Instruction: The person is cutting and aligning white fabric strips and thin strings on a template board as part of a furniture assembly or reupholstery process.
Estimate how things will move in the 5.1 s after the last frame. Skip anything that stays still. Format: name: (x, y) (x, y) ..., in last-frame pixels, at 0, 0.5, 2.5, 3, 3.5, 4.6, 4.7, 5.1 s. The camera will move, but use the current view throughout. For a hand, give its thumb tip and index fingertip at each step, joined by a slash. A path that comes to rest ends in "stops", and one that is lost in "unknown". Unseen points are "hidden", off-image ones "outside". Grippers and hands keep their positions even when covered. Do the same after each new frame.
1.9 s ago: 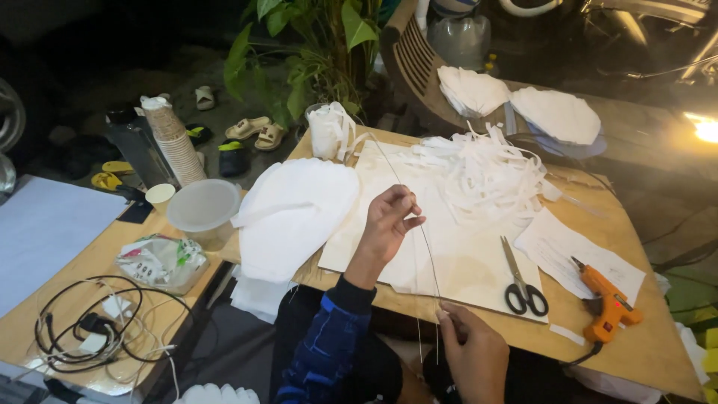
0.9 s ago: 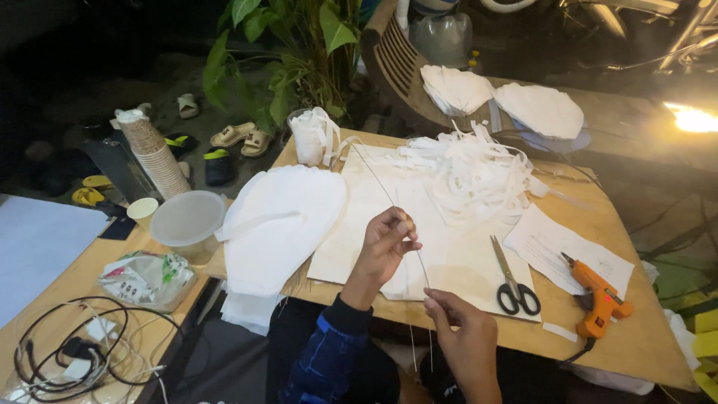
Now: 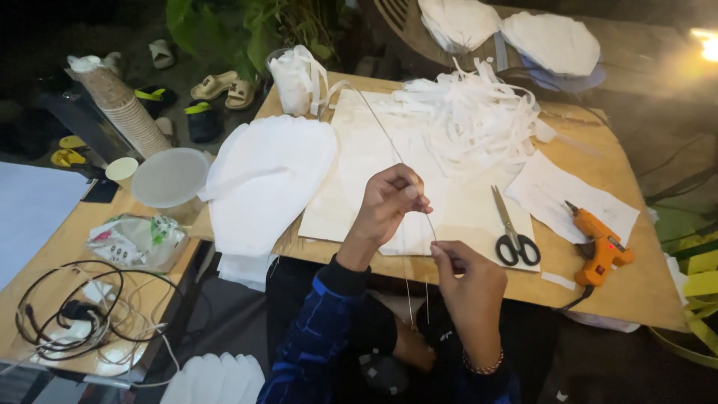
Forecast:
thin metal wire: (423, 202) (418, 203) (388, 207) (389, 208) (406, 218) (404, 217) (403, 217) (435, 214)
left hand: (419, 190)/(417, 188) (409, 181)/(407, 176) (364, 120)/(365, 113) (362, 113)/(364, 104) (376, 123)/(377, 117) (378, 132)/(382, 128) (383, 130)/(387, 127) (446, 170)/(449, 165)
right hand: (436, 249)/(433, 247) (440, 265)/(439, 260) unknown

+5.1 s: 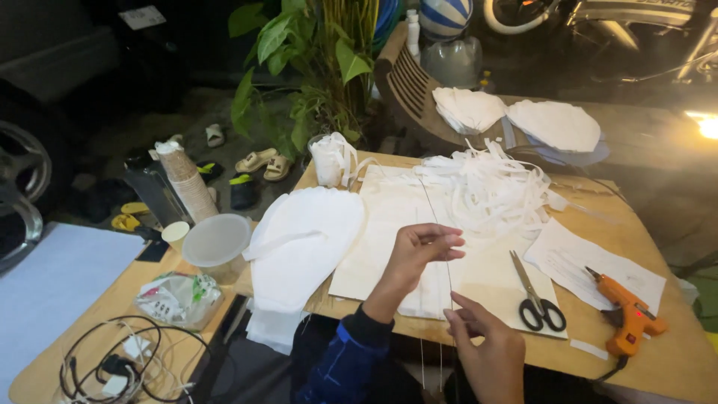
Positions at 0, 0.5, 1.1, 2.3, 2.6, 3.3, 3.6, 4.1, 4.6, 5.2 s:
thin metal wire: (449, 278) (455, 289) (449, 279) (455, 273) (448, 271) (421, 289) (414, 309) (414, 293) (410, 293) (406, 293)
left hand: (456, 238)/(459, 234) (444, 230)/(447, 222) (422, 206)/(422, 203) (440, 215)/(443, 214) (442, 219)/(443, 217) (399, 198)/(402, 194) (381, 195)/(385, 189) (395, 252)/(391, 239) (408, 265)/(406, 247) (404, 269)/(404, 251)
right hand: (449, 315)/(451, 298) (458, 323)/(459, 312) (462, 337)/(466, 328) (462, 347)/(462, 339) (468, 349)/(467, 340) (434, 363)/(437, 344) (429, 378)/(425, 352) (422, 359)/(423, 343) (408, 367)/(412, 343) (405, 373)/(409, 349)

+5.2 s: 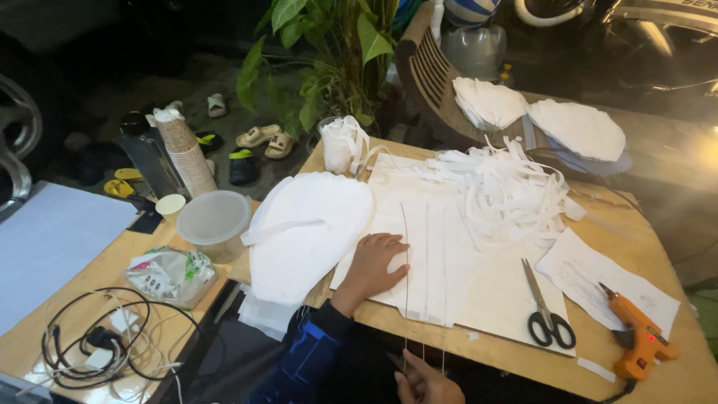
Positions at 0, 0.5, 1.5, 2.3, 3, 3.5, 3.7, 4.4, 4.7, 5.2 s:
left hand: (408, 266)/(409, 248) (405, 265)/(406, 247) (406, 265)/(405, 246) (407, 301)/(407, 245) stops
right hand: (400, 373)/(406, 349) (462, 367)/(467, 350) (394, 367)/(404, 357) (397, 367)/(406, 379) (443, 376)/(448, 372) (380, 385)/(404, 374) (381, 386)/(400, 372) (399, 385)/(402, 369) (400, 385)/(405, 377) (399, 384)/(403, 388)

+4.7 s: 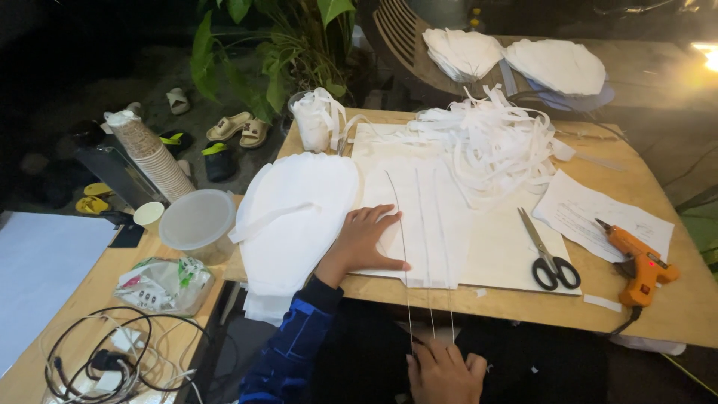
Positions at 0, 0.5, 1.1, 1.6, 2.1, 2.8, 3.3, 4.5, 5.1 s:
right hand: (413, 352)/(416, 343) (411, 352)/(417, 355) (508, 357)/(508, 337) (399, 355)/(418, 338) (415, 352)/(413, 341) (422, 345)/(430, 358) (415, 355)/(415, 338) (402, 352)/(404, 345) (400, 362)/(404, 338)

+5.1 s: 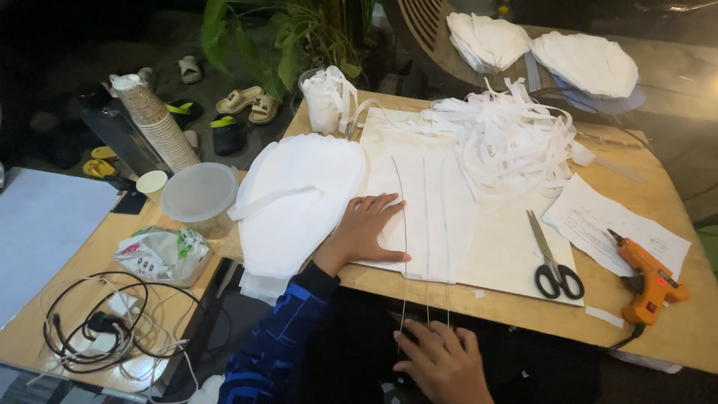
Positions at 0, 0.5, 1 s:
right hand: (394, 356)/(400, 333) (446, 346)/(455, 327) (434, 349)/(437, 332)

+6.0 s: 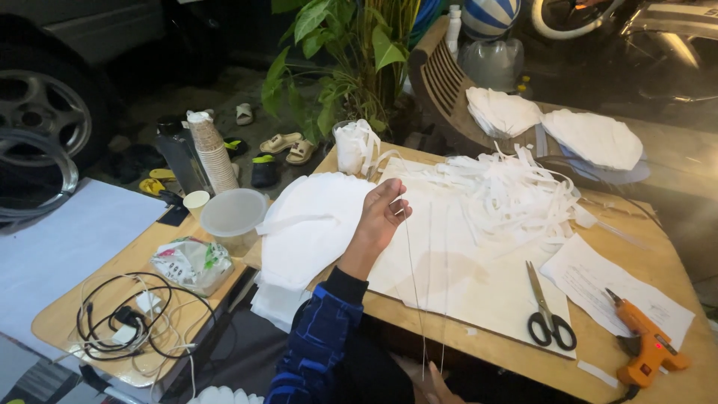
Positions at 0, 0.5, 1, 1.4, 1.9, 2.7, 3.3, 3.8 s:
thin metal wire: (413, 281) (412, 280) (423, 286) (431, 291) (420, 287) (410, 286) stops
left hand: (396, 183)/(398, 186) (399, 178)/(401, 181) (410, 182)/(414, 185) (411, 223)/(411, 219) (424, 248)/(416, 236) (416, 242)/(416, 234) (418, 248)/(417, 231) (416, 249)/(416, 229)

